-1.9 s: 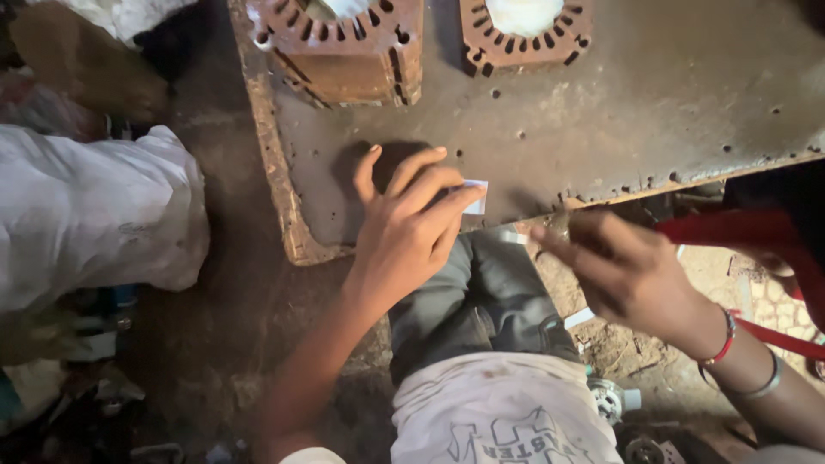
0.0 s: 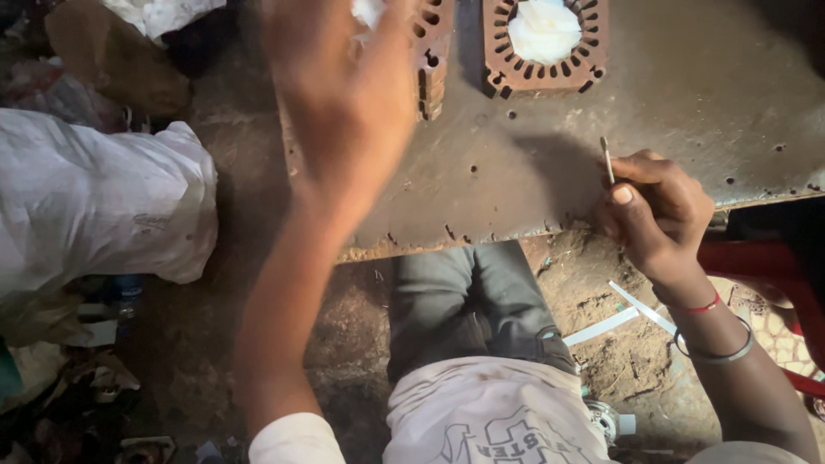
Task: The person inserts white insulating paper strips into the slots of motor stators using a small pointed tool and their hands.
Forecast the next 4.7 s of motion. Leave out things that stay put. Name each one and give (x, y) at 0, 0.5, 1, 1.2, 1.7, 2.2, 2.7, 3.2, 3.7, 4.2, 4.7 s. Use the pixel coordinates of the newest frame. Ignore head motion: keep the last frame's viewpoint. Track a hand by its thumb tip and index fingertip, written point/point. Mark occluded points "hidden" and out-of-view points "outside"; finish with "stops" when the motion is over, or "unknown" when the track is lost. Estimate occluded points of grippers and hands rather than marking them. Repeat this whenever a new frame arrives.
thin pointed metal tool: (607, 162) (612, 165) (616, 167) (623, 168) (518, 201) (509, 201) (510, 256) (505, 208) (500, 210) (542, 200) (585, 184)
small white insulating paper piece: hidden hidden hidden (495, 177) (486, 201) (484, 209) (479, 213) (480, 218) (478, 210) hidden hidden
left hand: (397, 26)/(412, 2) (542, 48)/(550, 30) (555, 88)/(559, 74) (495, 200)/(500, 182) (465, 236)/(494, 205) (481, 247)/(495, 220) (492, 225)/(484, 211) (480, 238)/(490, 214) (481, 250)/(485, 216) (482, 254)/(486, 238) outside
right hand: (620, 190)/(611, 170) (620, 191)/(610, 175) (624, 193)/(610, 180) (632, 192)/(618, 177) (581, 239)/(540, 206) (577, 247)/(523, 206) (584, 275)/(522, 256) (574, 246)/(523, 211) (566, 250)/(514, 209) (586, 226)/(555, 201) (604, 201)/(591, 181)

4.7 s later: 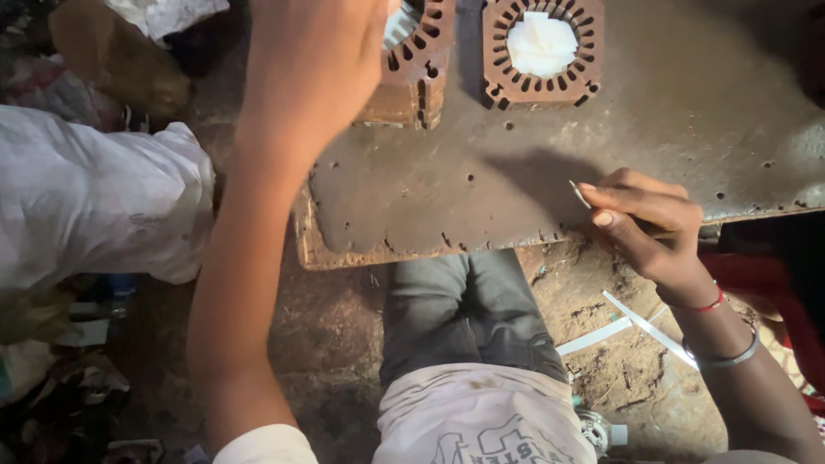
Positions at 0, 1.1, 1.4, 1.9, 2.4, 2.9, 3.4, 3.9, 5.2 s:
thin pointed metal tool: (580, 195) (600, 181) (562, 196) (517, 201) (514, 212) (509, 298) (500, 222) (503, 225) (598, 190)
small white insulating paper piece: hidden (497, 184) (487, 206) (490, 204) (486, 199) (470, 222) (476, 216) (478, 207) hidden
left hand: (371, 4)/(373, 5) (480, 219)/(497, 197) (472, 244)/(489, 214) (486, 241)/(501, 217) (491, 247)/(498, 201) (457, 235)/(467, 219) (473, 258)/(488, 229) (472, 254)/(486, 213) (392, 43)/(368, 51)
right hand: (598, 212)/(585, 192) (612, 208)/(599, 192) (592, 223)/(574, 195) (566, 240)/(528, 201) (570, 256)/(525, 211) (571, 312)/(524, 288) (561, 265)/(515, 224) (559, 250)/(517, 222) (605, 210)/(597, 199)

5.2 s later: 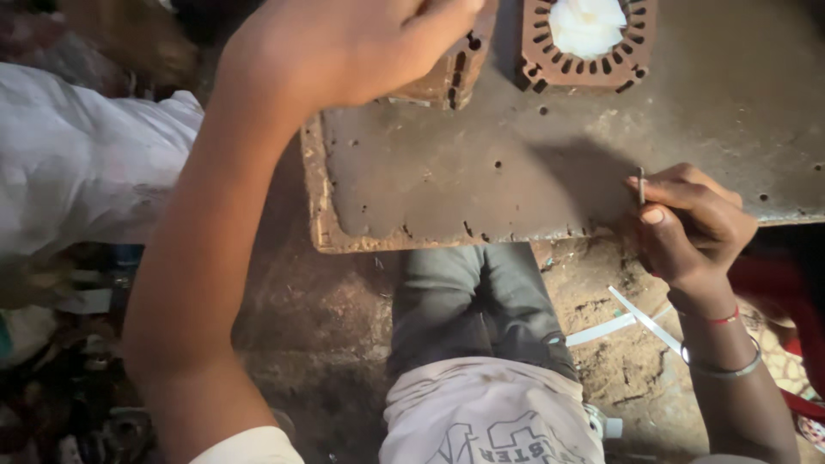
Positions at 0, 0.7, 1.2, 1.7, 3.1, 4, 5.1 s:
thin pointed metal tool: (642, 187) (655, 187) (648, 196) (672, 187) (655, 178) (534, 204) (512, 306)
small white insulating paper piece: hidden hidden hidden hidden (502, 180) (511, 208) (504, 205)
right hand: (648, 208)/(639, 196) (661, 210)/(649, 195) (655, 214)/(644, 199) (672, 211)/(656, 198) (664, 199)/(648, 186) (585, 251)/(551, 200) (551, 345)/(524, 307)

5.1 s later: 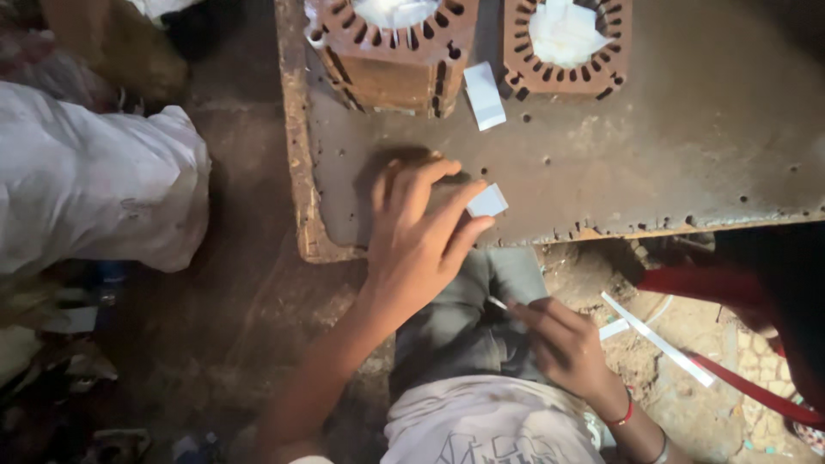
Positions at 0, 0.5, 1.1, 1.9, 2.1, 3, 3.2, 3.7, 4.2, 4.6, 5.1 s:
thin pointed metal tool: (499, 304) (499, 192) (494, 216) (627, 153) (630, 158) (647, 157) (652, 161) (536, 195) (521, 199) (513, 236) (523, 192)
small white insulating paper piece: (486, 202) (473, 202) (467, 198) hidden hidden hidden hidden hidden hidden hidden hidden
small white insulating paper piece: (486, 104) (486, 104) (486, 104) (486, 104) (486, 104) (510, 155) (511, 225) (498, 198) (493, 195) (493, 185) (497, 203)
left hand: (482, 224)/(475, 189) (476, 228)/(490, 202) (472, 237)/(486, 191) unknown
right hand: (539, 341)/(511, 304) (557, 241)/(510, 194) (560, 250)/(504, 214) (635, 176)/(614, 163) (641, 183)/(619, 167) (651, 184)/(624, 175) (652, 186)/(626, 176) (597, 231)/(562, 190) (580, 240)/(539, 197) (575, 262)/(529, 239) (586, 240)/(545, 194)

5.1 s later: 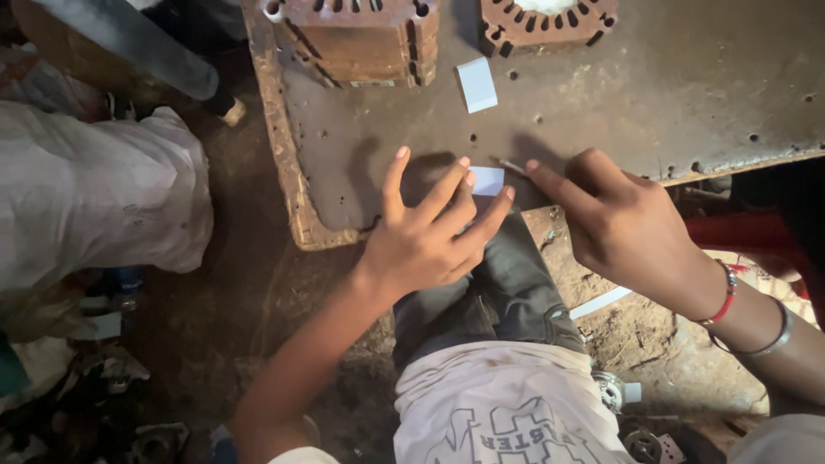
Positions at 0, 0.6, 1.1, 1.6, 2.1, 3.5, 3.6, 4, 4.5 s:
thin pointed metal tool: (513, 166) (503, 175) (618, 128) (613, 134) (613, 127) (509, 188) (511, 194) (545, 262) (513, 176)
small white insulating paper piece: (485, 180) (475, 181) (453, 197) hidden hidden hidden hidden hidden hidden
small white insulating paper piece: (476, 85) (476, 85) (476, 85) (476, 85) (491, 155) (480, 173) (483, 175) (494, 185) (492, 189)
left hand: (481, 227)/(499, 192) (480, 217)/(481, 176) (443, 182)/(449, 169) (360, 29)/(373, 2) (499, 231)/(486, 199) (493, 208)/(487, 160) (500, 201)/(490, 164) (482, 204)/(482, 185) (485, 229)/(497, 199)
right hand: (582, 212)/(535, 168) (570, 208)/(519, 179) (625, 157)/(607, 134) (629, 158)/(616, 133) (628, 148)/(618, 130) (580, 214)/(523, 184) (594, 219)/(523, 192) (603, 276)/(558, 255) (585, 214)/(531, 175)

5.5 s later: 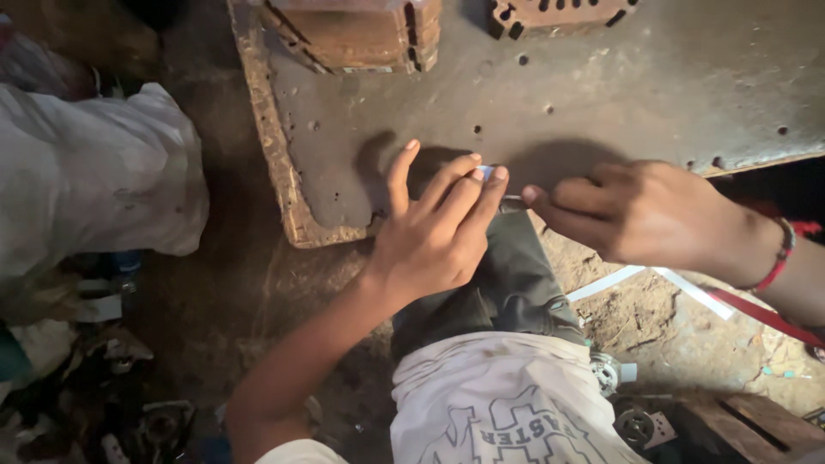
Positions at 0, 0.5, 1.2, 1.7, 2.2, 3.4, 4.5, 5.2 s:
thin pointed metal tool: (513, 197) (604, 140) (626, 140) (630, 147) (629, 143) (512, 196) (510, 189) (501, 205)
left hand: (483, 219)/(495, 170) (365, 69)/(364, 74) (556, 25)/outside (556, 7)/outside (484, 126)/(485, 92) (485, 224)/(491, 182) (468, 230)/(485, 193) (471, 215)/(484, 177)
right hand: (596, 219)/(536, 195) (622, 163)/(611, 137) (643, 165)/(628, 141) (641, 165)/(626, 148) (641, 162)/(625, 145) (578, 223)/(532, 193) (584, 221)/(529, 184) (579, 218)/(513, 195)

